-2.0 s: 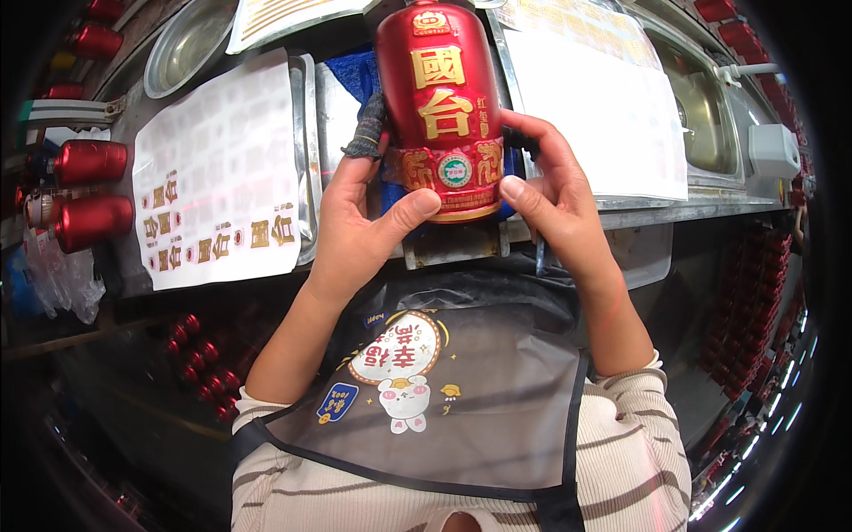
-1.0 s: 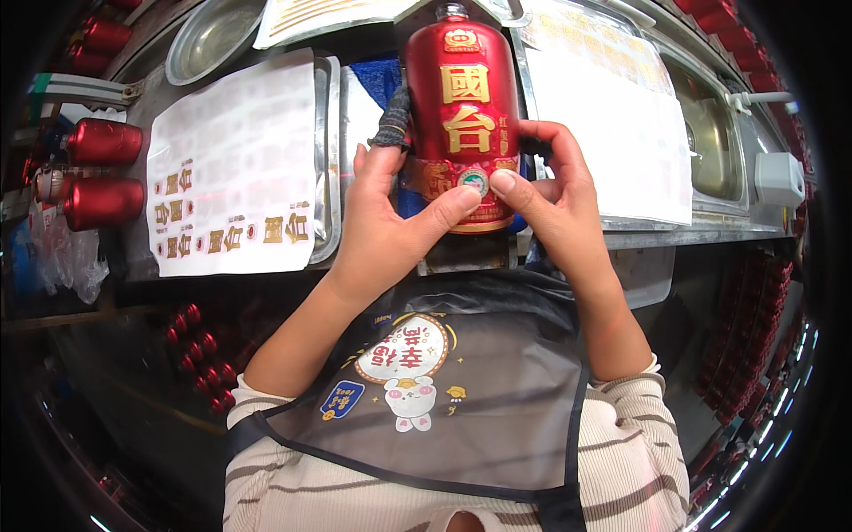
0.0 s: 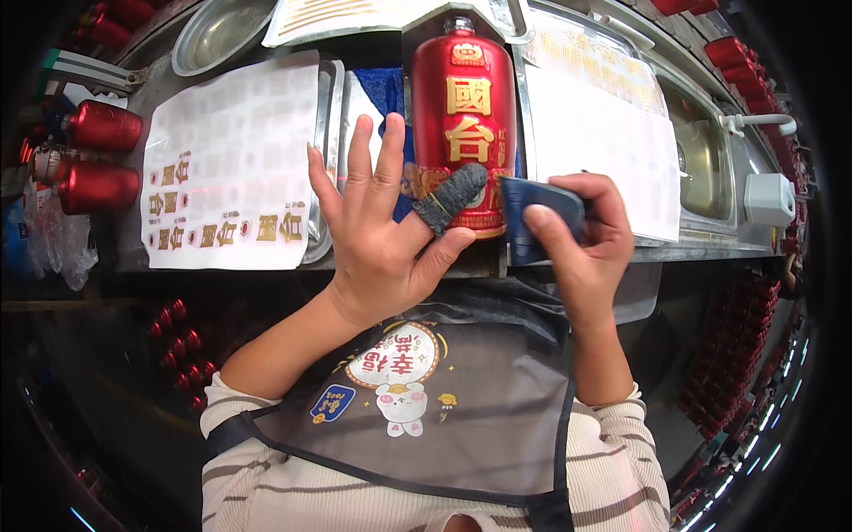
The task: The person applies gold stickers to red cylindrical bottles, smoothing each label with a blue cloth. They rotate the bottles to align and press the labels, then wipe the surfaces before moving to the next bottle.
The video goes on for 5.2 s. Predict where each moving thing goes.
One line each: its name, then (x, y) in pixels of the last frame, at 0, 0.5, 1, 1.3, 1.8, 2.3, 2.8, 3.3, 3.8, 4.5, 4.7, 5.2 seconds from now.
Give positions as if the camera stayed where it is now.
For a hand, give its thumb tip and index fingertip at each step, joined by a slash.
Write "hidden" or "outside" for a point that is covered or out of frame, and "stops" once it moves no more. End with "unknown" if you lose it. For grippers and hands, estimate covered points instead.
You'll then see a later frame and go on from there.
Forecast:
red bottle with gold characters: (465, 130) (468, 125) (461, 131) (471, 132) (460, 129) (472, 125) (473, 125) (469, 110) (462, 139) stops
blue scraper pad: (538, 219) (500, 234) (520, 271) (484, 342) (549, 211) (493, 212) (479, 267) (534, 227) (500, 268) (527, 274) (514, 272) (542, 235)
gold dragon band label: (469, 189) (472, 182) (465, 190) (478, 189) (471, 193) (504, 185) (496, 191) (482, 196) (469, 201) (465, 194) (462, 193) (456, 193)
left hand: (471, 235)/(453, 193) (449, 260)/(429, 218) (465, 238)/(426, 131) (483, 238)/(444, 125) (451, 177)/(429, 130) (418, 171)/(426, 132) (416, 167)/(428, 142) (472, 235)/(506, 145) (473, 234)/(436, 130) (439, 213)/(420, 132) (442, 214)/(419, 132) (464, 262)/(415, 117)
right hand: (542, 193)/(559, 177) (490, 274)/(474, 258) (529, 253)/(534, 186) (480, 334)/(442, 311) (536, 212)/(562, 183) (495, 244)/(479, 222) (486, 242)/(463, 221) (541, 222)/(540, 198) (509, 258)/(521, 237) (507, 214)/(522, 204) (495, 212)/(517, 201) (545, 186)/(541, 185)

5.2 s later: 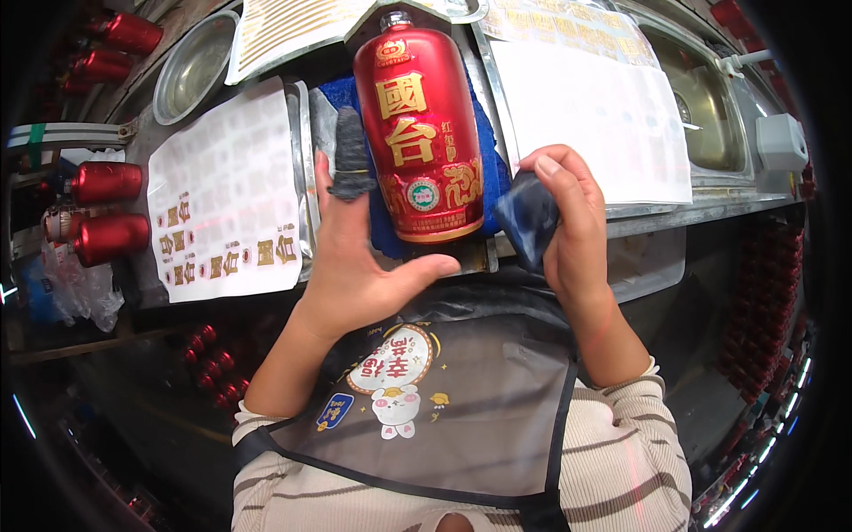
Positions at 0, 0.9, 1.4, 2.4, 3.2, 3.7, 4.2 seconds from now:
blue scraper pad: (527, 221) (510, 242) (522, 246) (519, 257) (507, 260) (504, 249) (510, 247)
gold dragon band label: (426, 193) (421, 196) (430, 195) (444, 194) (445, 195) (433, 194) (434, 194)
left hand: (448, 260)/(369, 125) (424, 240)/(369, 135) (422, 194)/(384, 137) (423, 175)/(394, 133) (436, 178)/(396, 142) (454, 199)/(396, 139) (455, 196)/(396, 133)
right hand: (522, 168)/(519, 167) (489, 175)/(496, 181) (475, 190)/(489, 177) (485, 189)/(495, 189) (481, 195)/(489, 195) (465, 178)/(493, 170) (473, 178)/(494, 172)

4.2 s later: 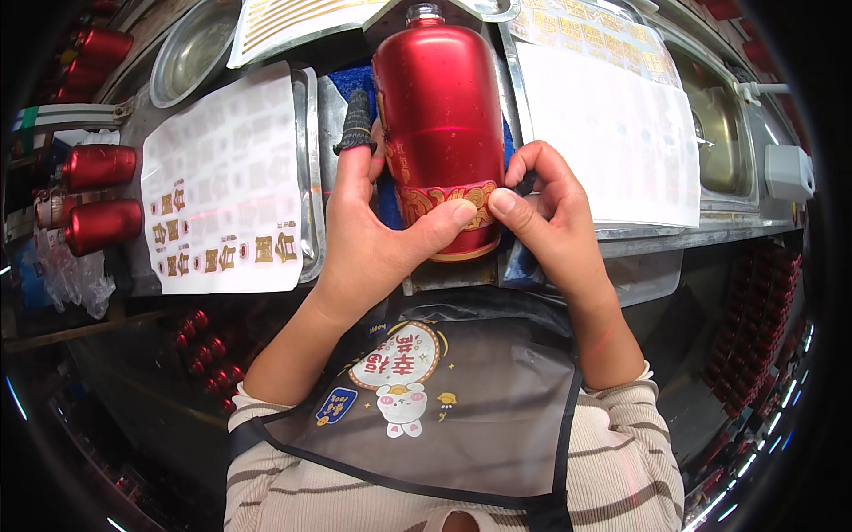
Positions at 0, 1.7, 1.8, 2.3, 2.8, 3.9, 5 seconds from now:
red bottle with gold characters: (439, 136) (441, 137) (432, 134) (433, 132) (440, 128) (439, 104) (429, 163)
blue scraper pad: (520, 263) (543, 213) (514, 193) (544, 224) (511, 205) (504, 277) hidden
gold dragon band label: (447, 203) (449, 202) (438, 198) (442, 193) (449, 195) (489, 204) (456, 215)
left hand: (471, 210)/(411, 135) (458, 242)/(405, 143) (451, 241)/(410, 147) (412, 234)/(443, 202) (433, 231)/(426, 183) (464, 235)/(464, 135) (422, 105)/(394, 78)
right hand: (490, 191)/(510, 184) (533, 189)/(552, 172) (519, 189)/(540, 170) (520, 236)/(542, 216) (507, 208)/(524, 188) (497, 252)/(517, 232) (540, 224)/(558, 165)

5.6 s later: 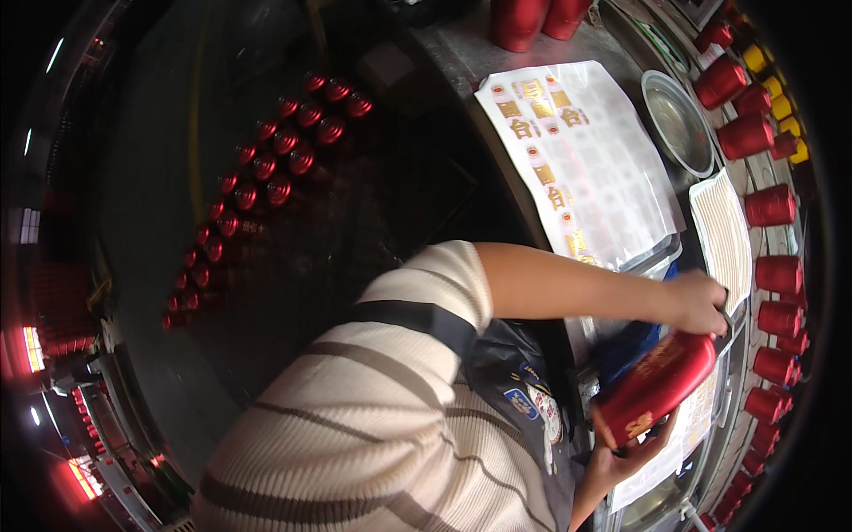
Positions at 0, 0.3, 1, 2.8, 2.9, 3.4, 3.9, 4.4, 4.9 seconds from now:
red bottle with gold characters: (656, 386) (474, 273) (267, 220) hidden hidden hidden hidden hidden hidden
plain red bottle: (516, 20) (516, 20) (516, 20) (643, 351) (644, 365) (646, 348) (637, 337) (638, 344) (640, 346)
left hand: (716, 327)/(706, 307) (453, 231)/(436, 216) (265, 213)/(257, 213) (738, 297)/(717, 306) (720, 332)/(704, 327) (707, 356)/(699, 331) (690, 388)/(691, 340) (689, 392)/(699, 342) (692, 393)/(699, 341)
right hand: (604, 411)/(676, 400) (592, 351)/(618, 279) (721, 341)/(733, 317) (602, 408)/(698, 378) (600, 411)/(687, 395) (614, 397)/(682, 376) (615, 432)/(635, 423) stops

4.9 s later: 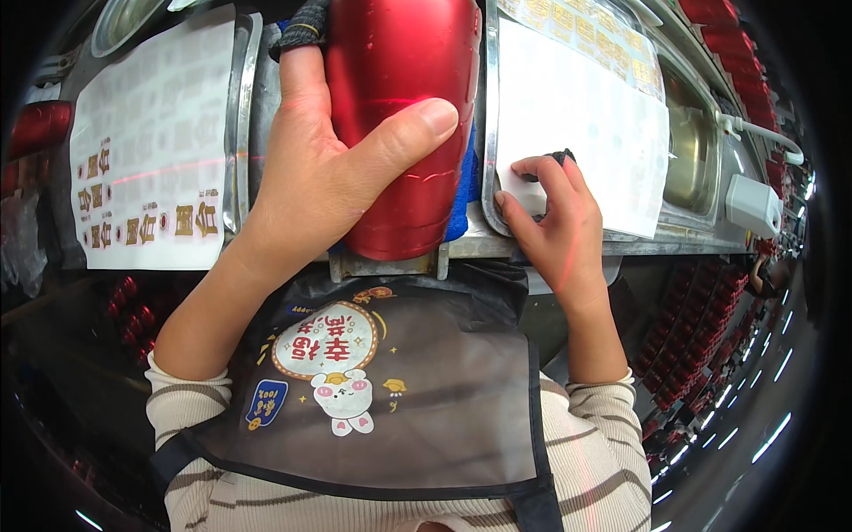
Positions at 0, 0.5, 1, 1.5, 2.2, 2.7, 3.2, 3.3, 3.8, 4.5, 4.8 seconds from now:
plain red bottle: (402, 106) (411, 107) (409, 107) (404, 113) (363, 107) (358, 100) (399, 109) (399, 111) (404, 112) (394, 113) (390, 109)
blue scraper pad: hidden hidden hidden (573, 236) (650, 250) (614, 300) (473, 243) (472, 233) (493, 230) (518, 227) (528, 225)
white backing sheet: (584, 128) (583, 126) (582, 128) (601, 113) (675, 174) hidden hidden hidden hidden hidden hidden
left hand: (453, 107)/(382, 32) (445, 112)/(394, 17) (444, 115)/(391, 16) (451, 117)/(376, 30) (417, 96)/(356, 35) (386, 76)/(349, 19) (399, 161)/(351, 58) (395, 163)/(354, 69) (392, 142)/(355, 72) (294, 84)/(278, 65) outside
right hand: (510, 195)/(525, 174) (515, 180)/(525, 169) (510, 181)/(523, 172) (592, 167)/(590, 171) (686, 210)/(688, 204) (638, 279)/(640, 298) (427, 236)/(448, 125) (433, 225)/(450, 125) (461, 221)/(484, 122) (466, 242)/(492, 130) (512, 158)/(539, 85)

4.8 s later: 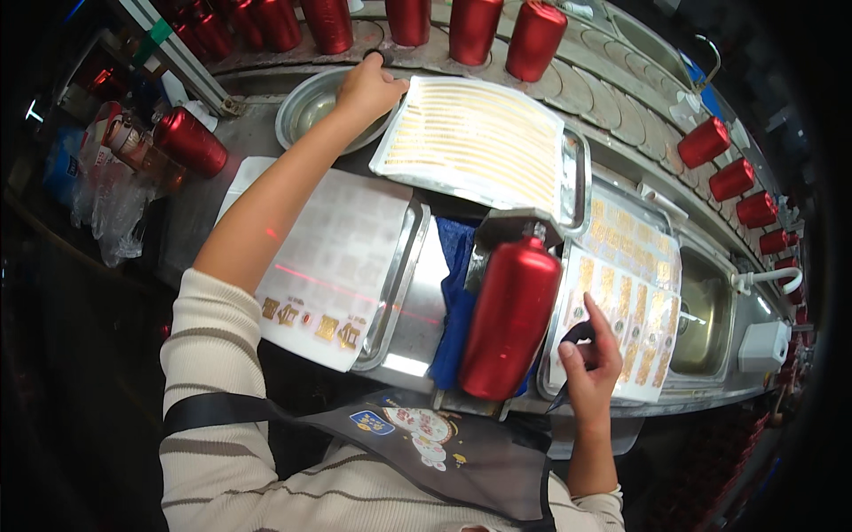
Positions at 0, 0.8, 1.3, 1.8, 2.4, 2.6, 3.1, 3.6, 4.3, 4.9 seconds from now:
blue scraper pad: (563, 391) (570, 368) (673, 282) (604, 372) (531, 437) (532, 437) (530, 446) (532, 454) (533, 454) (515, 434)
thin gold sticker strip: hidden hidden (629, 186) (500, 396) (500, 381) (498, 380) (502, 385) (499, 386) (507, 381) (485, 375)
left hand: (408, 86)/(386, 74) (416, 76)/(407, 63) (624, 153)/(618, 123) (466, 387)/(474, 341) (471, 374)/(474, 334) (466, 370)/(469, 330) (474, 375)/(469, 309) (469, 371)/(469, 308) unknown
right hand: (560, 348)/(586, 299) (569, 323)/(590, 278) (642, 217)/(636, 215) (527, 407)/(541, 409) (524, 384)/(532, 391) (525, 385)/(532, 392) (526, 393)/(533, 400) (529, 404)/(538, 409) (537, 392)/(542, 402) (504, 379)/(523, 386)

